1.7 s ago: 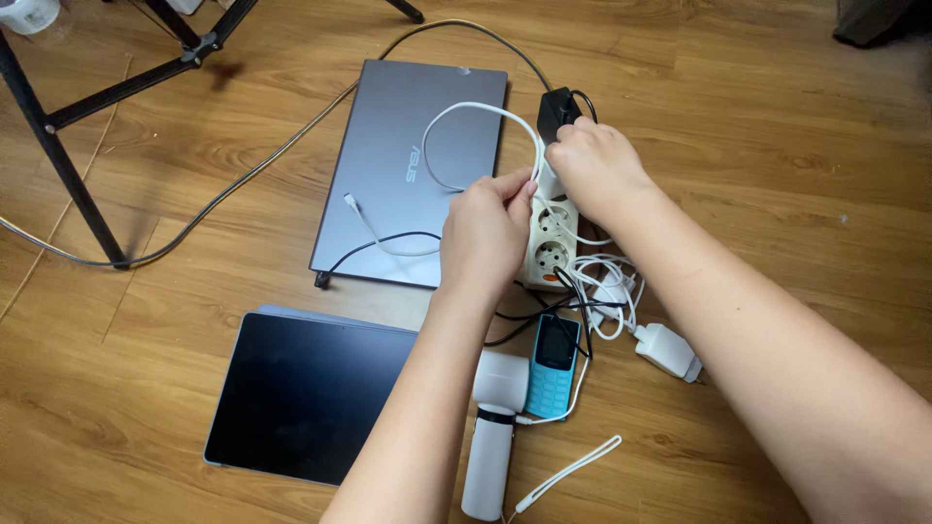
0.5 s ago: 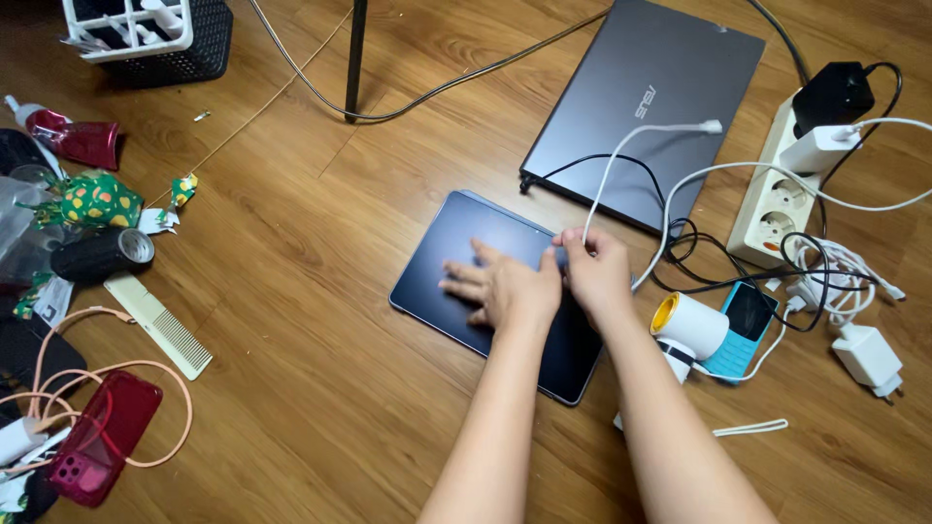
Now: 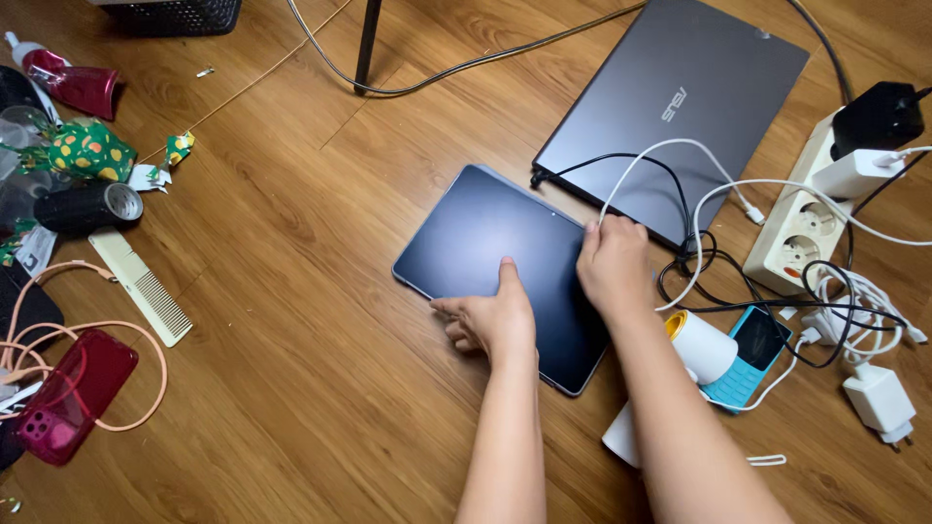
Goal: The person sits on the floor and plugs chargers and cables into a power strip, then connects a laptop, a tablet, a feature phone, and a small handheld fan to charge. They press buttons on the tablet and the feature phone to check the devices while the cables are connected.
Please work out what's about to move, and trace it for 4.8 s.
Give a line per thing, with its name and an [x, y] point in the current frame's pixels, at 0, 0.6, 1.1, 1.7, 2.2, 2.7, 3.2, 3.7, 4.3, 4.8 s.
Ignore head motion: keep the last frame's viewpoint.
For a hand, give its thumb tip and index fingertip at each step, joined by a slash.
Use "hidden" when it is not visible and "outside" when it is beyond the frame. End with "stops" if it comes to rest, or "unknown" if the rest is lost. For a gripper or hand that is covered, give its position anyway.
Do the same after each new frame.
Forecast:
tablet with lavender case: [502, 269] [501, 235] outside outside outside outside outside outside outside outside
white tablet charging cable: [612, 196] [688, 156] outside outside outside outside outside outside outside outside
left hand: [516, 263]/[432, 307] [475, 228]/[469, 229] outside/[632, 31] outside outside outside outside outside outside outside
right hand: [594, 224]/[600, 236] [659, 181]/[654, 153] outside outside outside outside outside outside outside [925, 269]/outside

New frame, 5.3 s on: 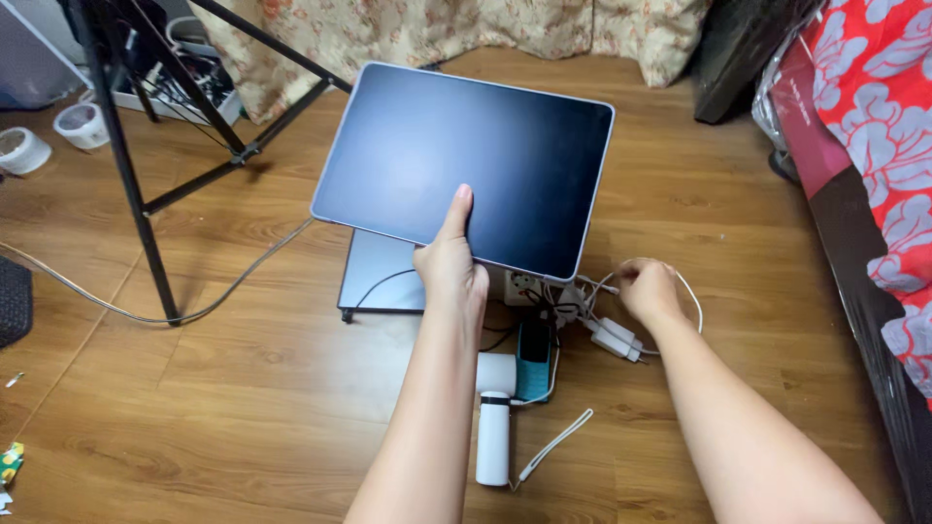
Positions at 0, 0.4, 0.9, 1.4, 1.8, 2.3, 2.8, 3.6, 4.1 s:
tablet with lavender case: [463, 167] [426, 205] [445, 181] [381, 50] [358, 94] [376, 103] [388, 97] [350, 66] [346, 45]
white tablet charging cable: [693, 301] [678, 286] [636, 148] [656, 30] [580, 80] [549, 96] [537, 105] [533, 125] [568, 376]
left hand: [464, 190]/[449, 186] [435, 234]/[428, 230] [438, 201]/[443, 198] [374, 94]/[386, 86] [352, 118]/[365, 111] [354, 128]/[368, 123] [356, 118]/[369, 115] [338, 108]/[350, 102] [333, 89]/[348, 85]
right hand: [622, 278]/[616, 270] [588, 302]/[578, 298] [630, 161]/[633, 157] [647, 56]/[635, 59] [581, 89]/[562, 84] [562, 100]/[540, 99] [547, 108]/[525, 99] [540, 123]/[544, 60] [615, 57]/[509, 143]

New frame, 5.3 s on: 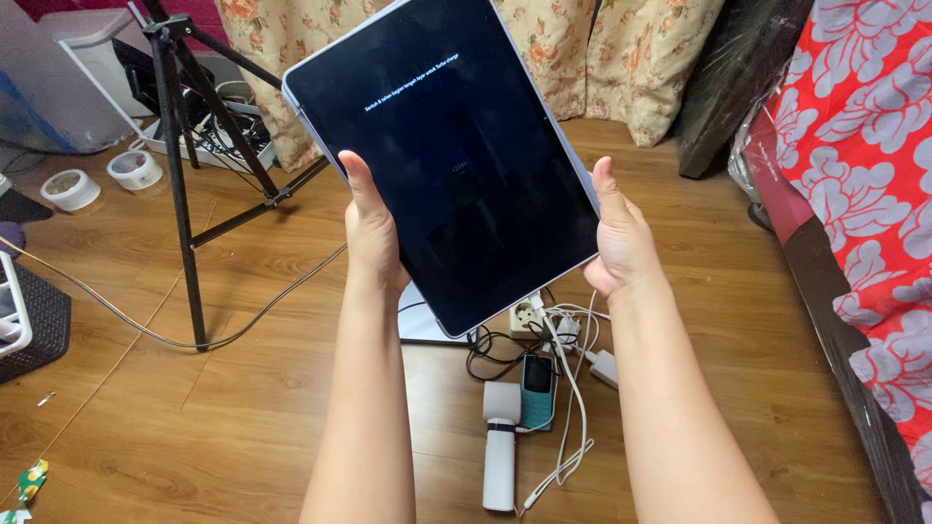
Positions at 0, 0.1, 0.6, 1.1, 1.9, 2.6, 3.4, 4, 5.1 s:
tablet with lavender case: [454, 164] [458, 166] [479, 180] [658, 161] [633, 257] [594, 248] [574, 245] stops
white charger adapter: [606, 367] [606, 367] [606, 367] [606, 367] [606, 367] [606, 367] [612, 377] [616, 382] [664, 235]
white phone charging cable: [572, 325] [572, 325] [572, 325] [572, 325] [572, 325] [572, 325] [572, 325] [572, 325] [599, 317]
left hand: [345, 162]/[419, 153] [350, 163]/[423, 156] [367, 146]/[438, 164] [541, 198]/[603, 203] [567, 308]/[563, 308] [556, 296]/[522, 288] [514, 292]/[484, 240] [527, 314]/[522, 283] [596, 280]/[594, 294]
right hand: [608, 163]/[559, 168] [613, 163]/[563, 168] [569, 188]/[559, 210] [717, 191]/[682, 198] [678, 279]/[662, 286] [614, 279]/[642, 277] [587, 281]/[640, 255] [563, 369]/[562, 338] [690, 153]/[673, 147]

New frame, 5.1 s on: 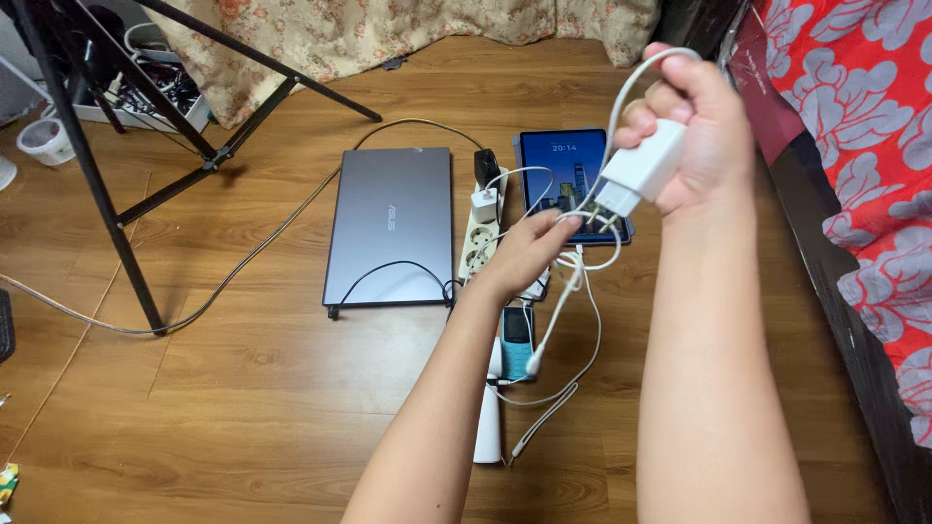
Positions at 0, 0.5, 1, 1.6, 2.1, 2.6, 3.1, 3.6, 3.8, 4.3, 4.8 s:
white charger adapter: [641, 164] [563, 236] [545, 168] [492, 216] [482, 228] [483, 229] [493, 231] [487, 224] stops
white phone charging cable: [575, 262] [510, 166] [418, 185] [397, 215] [378, 204] [425, 182] [444, 192] [442, 185] [463, 194] [542, 270] [560, 259]
left hand: [574, 221]/[572, 236] [489, 139]/[494, 136] [390, 186]/[361, 180] [319, 195]/[320, 199] [297, 184]/[297, 187] [391, 177]/[404, 168] [413, 187]/[429, 177] [444, 216]/[460, 209] [478, 232]/[490, 230] [494, 277]/[502, 278] [521, 274]/[528, 274]
right hand: [670, 64]/[651, 59] [530, 153]/[514, 157] [582, 138]/[571, 128] [507, 220]/[519, 204] [500, 224]/[491, 216] [501, 226]/[496, 219] [512, 232]/[505, 230] [489, 240]/[490, 194] [504, 224]/[486, 216] [616, 186]/[614, 184] [590, 206]/[592, 185]

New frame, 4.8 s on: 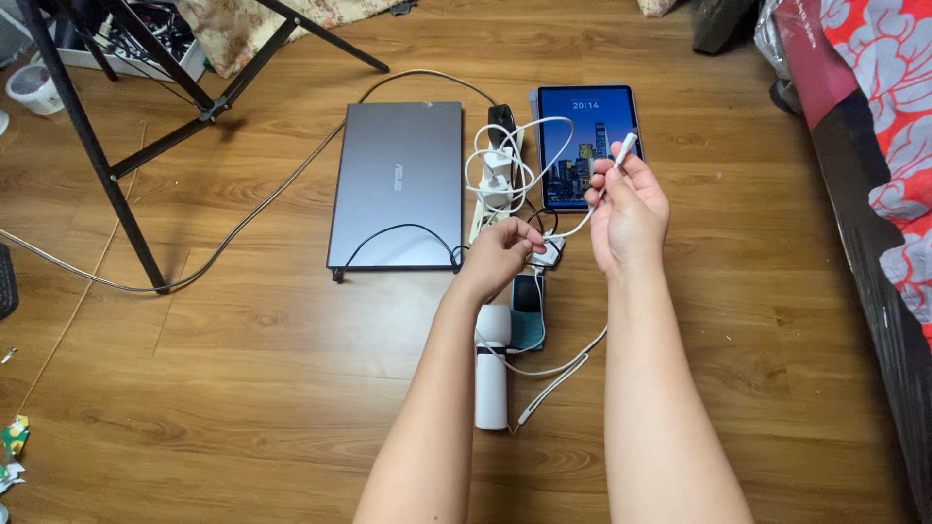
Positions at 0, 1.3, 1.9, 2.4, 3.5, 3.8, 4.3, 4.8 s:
white phone charging cable: [575, 226] [531, 231] [547, 229] [553, 217] [449, 117] [453, 126] [442, 139] [464, 125]
blue feature phone: [527, 311] [527, 311] [530, 299] [532, 288] [434, 88] [416, 85] [392, 62] [400, 38]
left hand: [532, 241]/[539, 241] [512, 326]/[495, 314] [528, 301]/[521, 289] [548, 288]/[520, 279] [449, 61]/[479, 71] [441, 58]/[465, 67] [347, 73]/[445, 29] [360, 59]/[466, 11]
right hand: [609, 170]/[613, 147] [539, 239]/[534, 237] [551, 244]/[550, 237] [560, 231]/[559, 219] [504, 117]/[493, 118] [495, 129]/[488, 130] [483, 137]/[484, 144] [502, 125]/[503, 136]

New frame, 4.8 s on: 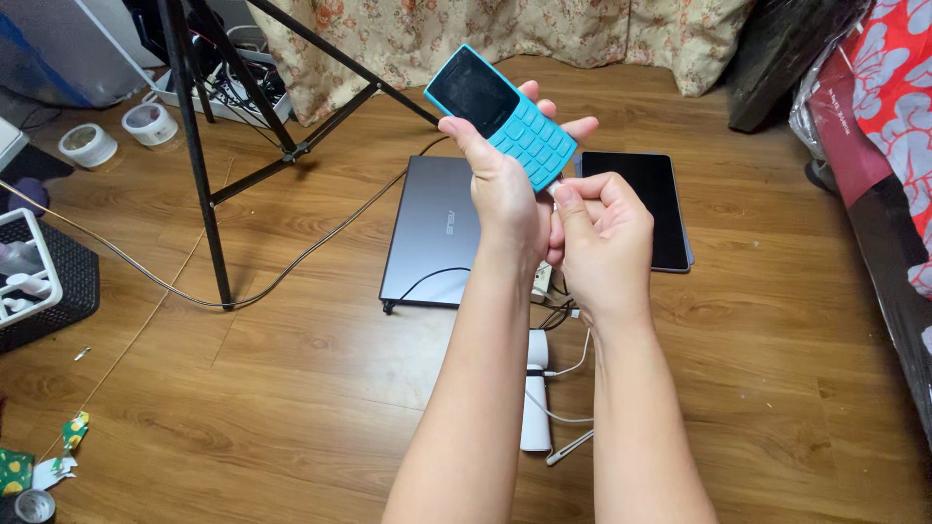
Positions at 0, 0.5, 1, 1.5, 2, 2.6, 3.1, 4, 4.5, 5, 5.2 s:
white phone charging cable: [556, 189] [527, 231] [537, 269] stops
blue feature phone: [501, 118] [494, 126] [537, 148] [541, 151] [570, 171] [581, 176] [575, 182] [579, 187] [575, 190] stops
left hand: [442, 124]/[534, 90] [439, 111]/[537, 101] [477, 114]/[575, 134] [492, 114]/[580, 138] [527, 128]/[602, 159] [540, 132]/[613, 164] [536, 137]/[605, 169] [539, 145]/[606, 173] [536, 150]/[603, 179] stops
right hand: [559, 185]/[559, 194] [549, 190]/[539, 194] [554, 200]/[545, 184] [564, 196]/[549, 187] [585, 197]/[572, 197] [599, 201]/[590, 203] [591, 206]/[581, 207] [593, 208]/[589, 213] stops

